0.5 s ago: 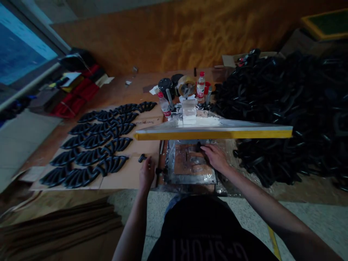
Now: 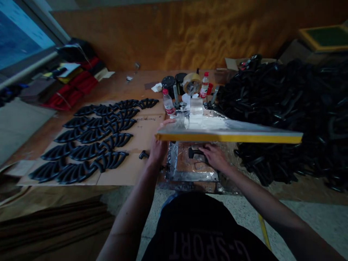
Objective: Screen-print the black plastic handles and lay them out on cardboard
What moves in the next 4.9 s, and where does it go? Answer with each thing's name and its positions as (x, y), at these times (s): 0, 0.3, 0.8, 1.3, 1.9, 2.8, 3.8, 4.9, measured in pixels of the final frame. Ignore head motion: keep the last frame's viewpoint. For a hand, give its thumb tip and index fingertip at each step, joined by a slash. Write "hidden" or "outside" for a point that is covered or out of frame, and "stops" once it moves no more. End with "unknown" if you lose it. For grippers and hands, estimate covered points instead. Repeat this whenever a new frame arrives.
hinged aluminium printing screen with yellow edge: (212, 129) (203, 152) (201, 152) (202, 152) (212, 121) (212, 121) (201, 152) (206, 150)
small ink squeegee: (196, 110) (196, 110) (198, 157) (195, 140) (198, 107) (198, 107) (198, 132) (199, 107)
black plastic handle: (197, 152) hidden hidden hidden (197, 152) (145, 156) stops
left hand: (163, 126)/(174, 127) (177, 156)/(175, 149) (179, 159)/(177, 153) (179, 158)/(176, 151) (173, 134)/(180, 134) (151, 158)/(150, 163) (178, 156)/(175, 148) (174, 145)/(176, 143)
right hand: (208, 152)/(204, 149) (217, 131)/(218, 121) (205, 158)/(200, 160) (196, 145)/(192, 139) (201, 154)/(203, 153) (224, 135)/(224, 131) (205, 134)/(205, 124) (214, 116)/(214, 108)

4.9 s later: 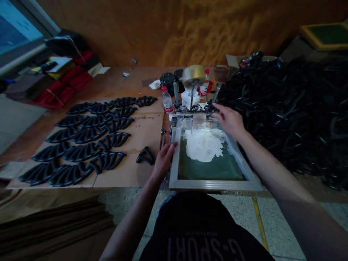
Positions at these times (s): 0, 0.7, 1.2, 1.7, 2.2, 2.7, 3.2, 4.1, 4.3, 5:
hinged aluminium printing screen with yellow edge: (208, 151) (211, 124) (211, 124) (216, 121) (206, 152) (202, 152) (202, 152) (215, 123) stops
small ink squeegee: (199, 123) (199, 123) (199, 123) (199, 123) (199, 123) (198, 153) (198, 157) (199, 106) stops
black plastic handle: hidden (176, 162) (138, 164) stops
black plastic handle: hidden hidden (234, 146) (196, 152) hidden hidden hidden (190, 154) (166, 169) (140, 171)
left hand: (175, 146)/(176, 144) (177, 161)/(181, 165) (145, 161)/(145, 168) (165, 120)/(172, 124) (176, 158)/(176, 151) (178, 162)/(176, 155) (179, 162)/(177, 155) (187, 157)/(192, 160) (172, 166)/(174, 168) (154, 145)/(156, 149)
right hand: (216, 115)/(216, 107) (194, 162)/(192, 162) (232, 149)/(229, 147) (198, 156)/(190, 151) unknown

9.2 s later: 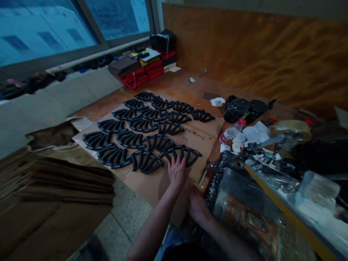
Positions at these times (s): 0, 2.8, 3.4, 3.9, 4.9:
black plastic handle: hidden hidden hidden outside (258, 237)
right hand: (186, 200)/(185, 186) outside outside outside (264, 249)/(252, 238)

